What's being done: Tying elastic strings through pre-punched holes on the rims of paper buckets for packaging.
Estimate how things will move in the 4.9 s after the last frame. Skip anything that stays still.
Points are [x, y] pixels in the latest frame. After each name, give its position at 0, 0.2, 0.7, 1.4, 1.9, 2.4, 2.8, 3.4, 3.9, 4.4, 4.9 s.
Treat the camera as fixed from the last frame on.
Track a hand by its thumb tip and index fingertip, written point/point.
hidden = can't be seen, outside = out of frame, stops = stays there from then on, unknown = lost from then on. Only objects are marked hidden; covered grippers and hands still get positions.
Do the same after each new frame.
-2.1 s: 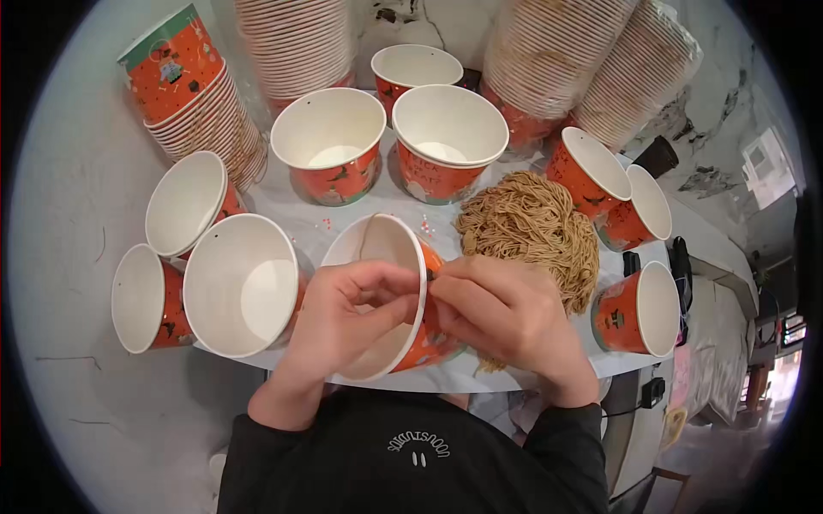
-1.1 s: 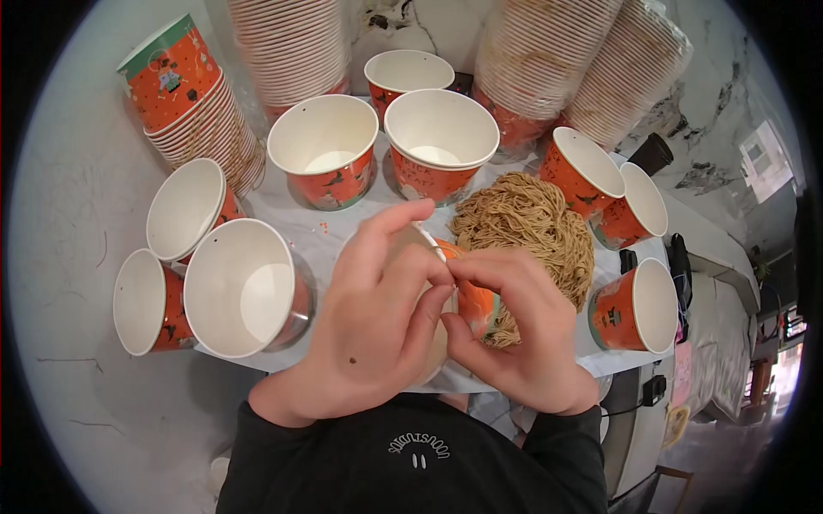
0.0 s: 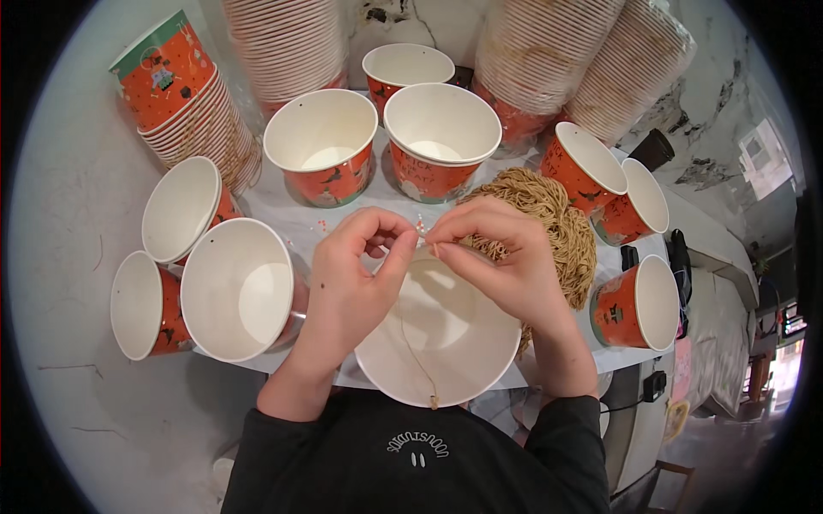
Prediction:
orange paper bucket: [437, 326] [433, 331] [423, 338] [433, 328] [436, 327] [434, 329] [431, 325] [429, 326] [434, 330] [439, 332] [444, 331]
tan elastic string: [403, 324] [405, 318] [370, 316] [385, 321] [393, 313] [401, 298] [401, 287] [397, 296] [408, 306] [411, 305] [419, 306]
left hand: [407, 233]/[404, 232] [407, 232]/[409, 228] [395, 242]/[397, 213] [422, 252]/[415, 239] [445, 248]/[432, 236] [442, 237]/[444, 224] [452, 220]/[451, 226] [453, 231]/[446, 235] [456, 243]/[452, 237] [460, 247]/[463, 241] [473, 235]/[480, 223]
right hand: [446, 251]/[438, 241] [443, 254]/[434, 245] [439, 240]/[433, 237] [452, 239]/[442, 226] [456, 238]/[453, 214] [474, 233]/[471, 218] [468, 247]/[477, 232] [465, 248]/[469, 239] [470, 255]/[476, 245] [479, 255]/[482, 246] [489, 233]/[492, 228]

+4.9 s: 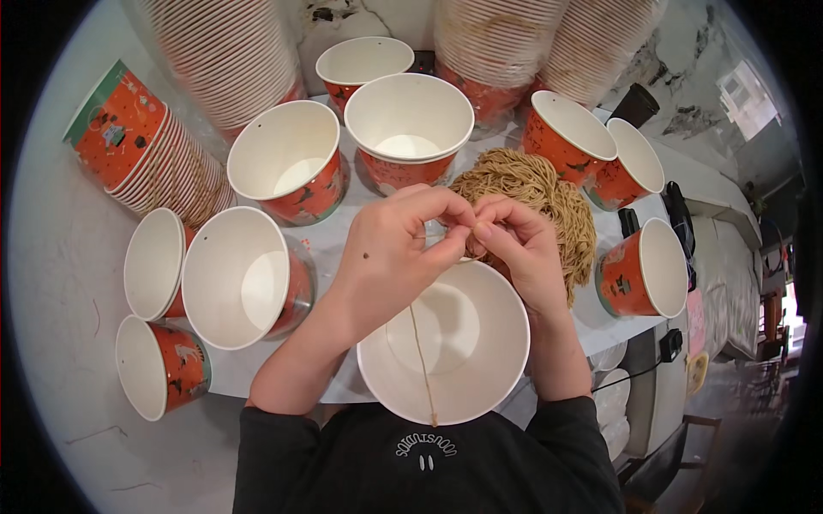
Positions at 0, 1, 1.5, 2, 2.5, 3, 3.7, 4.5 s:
left hand: [458, 235]/[464, 222] [449, 234]/[448, 224] [457, 236]/[449, 233] [454, 233]/[447, 227] [454, 238]/[452, 234] [459, 244]/[458, 244] [459, 243]/[461, 245] [465, 258]/[472, 246]
right hand: [476, 229]/[478, 224] [475, 234]/[469, 228] [472, 238]/[467, 232] [470, 243]/[467, 229] [474, 241]/[475, 226] [479, 248]/[482, 236] [480, 256]/[478, 246] [480, 271]/[485, 262]

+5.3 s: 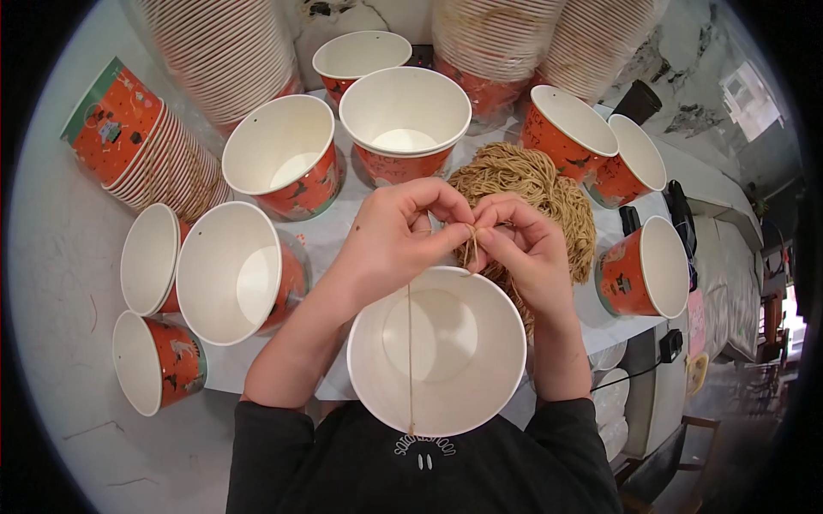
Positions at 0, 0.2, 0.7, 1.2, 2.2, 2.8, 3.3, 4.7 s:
orange paper bucket: [437, 350] [436, 348] [434, 345] [438, 347] [437, 343] [434, 340] [433, 342] [406, 354]
tan elastic string: [409, 315] [409, 314] [412, 310] [419, 311] [425, 310] [412, 303] [406, 308] [392, 326]
left hand: [461, 233]/[460, 224] [461, 230]/[462, 222] [459, 234]/[452, 222] [460, 232]/[453, 221] [453, 237]/[450, 231] [434, 227]/[429, 222] [451, 250]/[443, 242] [408, 265]/[403, 190]
right hand: [481, 233]/[479, 231] [479, 234]/[476, 227] [474, 235]/[475, 221] [471, 246]/[474, 236] [461, 252]/[462, 243] [472, 246]/[478, 243] [469, 251]/[477, 249] [460, 274]/[454, 258]

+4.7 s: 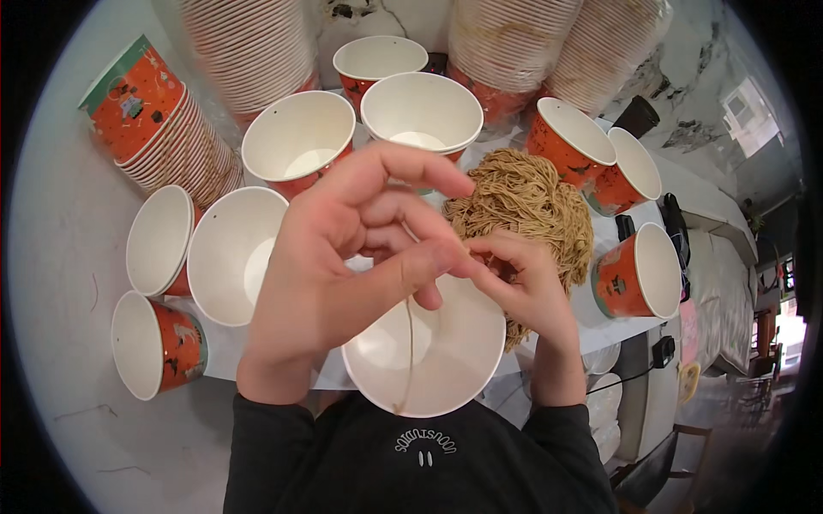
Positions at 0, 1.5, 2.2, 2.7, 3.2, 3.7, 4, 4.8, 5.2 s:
orange paper bucket: [424, 334] [289, 341] [262, 298] [245, 266] stops
orange paper bucket: [238, 256] [81, 337] [259, 280] [376, 300] [374, 250] [364, 240] [357, 244] [371, 247] [365, 258]
tan elastic string: [409, 308] [362, 378] hidden hidden hidden hidden hidden hidden hidden
left hand: [440, 240]/[435, 175] [135, 468]/[116, 464] [217, 431]/[194, 414] [362, 365]/[375, 353] [403, 305]/[409, 269] [395, 283]/[400, 255] [392, 286]/[396, 252] [421, 291]/[427, 267] [421, 274]/[429, 267]
right hand: [470, 266]/[465, 252] [357, 325]/[357, 308] [322, 335]/[308, 311] [514, 260]/[507, 244] [519, 228]/[523, 222] [696, 213]/[693, 171] [446, 278]/[443, 269] [445, 282]/[450, 277] [446, 284]/[450, 274]

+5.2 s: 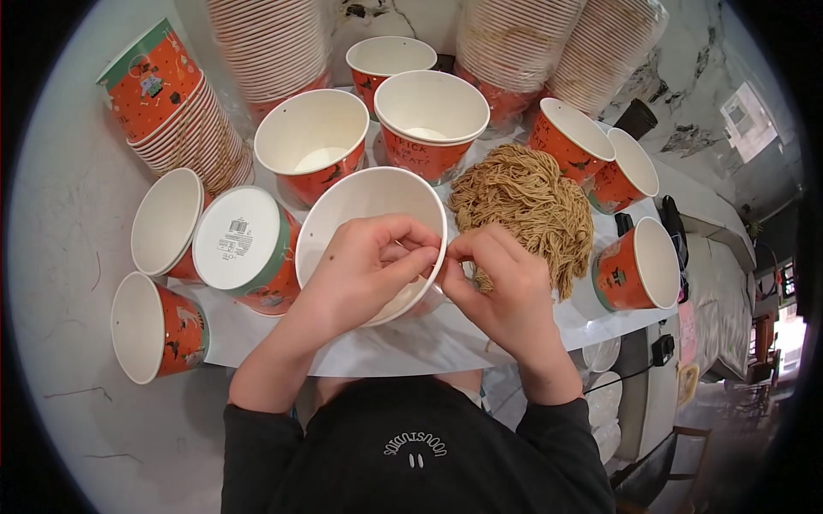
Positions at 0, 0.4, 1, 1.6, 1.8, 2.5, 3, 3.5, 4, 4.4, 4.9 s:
orange paper bucket: [375, 242] [378, 241] [407, 258] [443, 316] [444, 324] [440, 339] stops
tan elastic string: [445, 257] [446, 244] [472, 207] [458, 228] [449, 219] [438, 232] [444, 226] [436, 251] stops
left hand: [430, 254]/[437, 249] [431, 239]/[425, 235] [449, 369]/[478, 292] [446, 229]/[453, 213] [451, 225]/[462, 225] [430, 237]/[436, 253] [434, 252]/[443, 245] [445, 259]/[456, 225] [438, 249]/[438, 240] [445, 251]/[440, 245] [434, 259]/[435, 247]
right hand: [454, 264]/[459, 254] [458, 253]/[456, 237] [488, 189]/[481, 188] [450, 210]/[440, 192] [452, 214]/[449, 196] [451, 232]/[438, 218] [449, 228]/[449, 214] [446, 247]/[447, 233] [455, 252]/[452, 242] [463, 254]/[463, 238] [463, 259]/[464, 244]

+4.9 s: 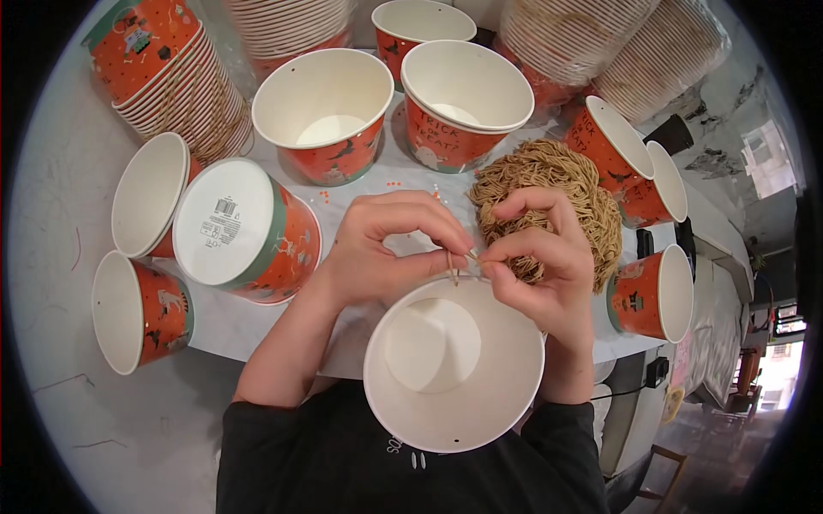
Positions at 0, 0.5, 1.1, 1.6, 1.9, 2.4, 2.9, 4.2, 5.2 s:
left hand: [455, 267]/[460, 255] [429, 276]/[440, 270] [453, 249]/[461, 249] [453, 254]/[458, 245] [455, 248]/[460, 242] [463, 254]/[467, 256] [459, 254]/[463, 259] [449, 248]/[458, 245] [457, 276]/[465, 233]
right hand: [489, 273]/[495, 258] [483, 269]/[483, 257] [472, 273]/[475, 260] [477, 261]/[477, 245] [482, 262]/[487, 250] [482, 269]/[488, 256] [479, 273]/[481, 261] [461, 285]/[475, 271] [470, 279]/[482, 269]

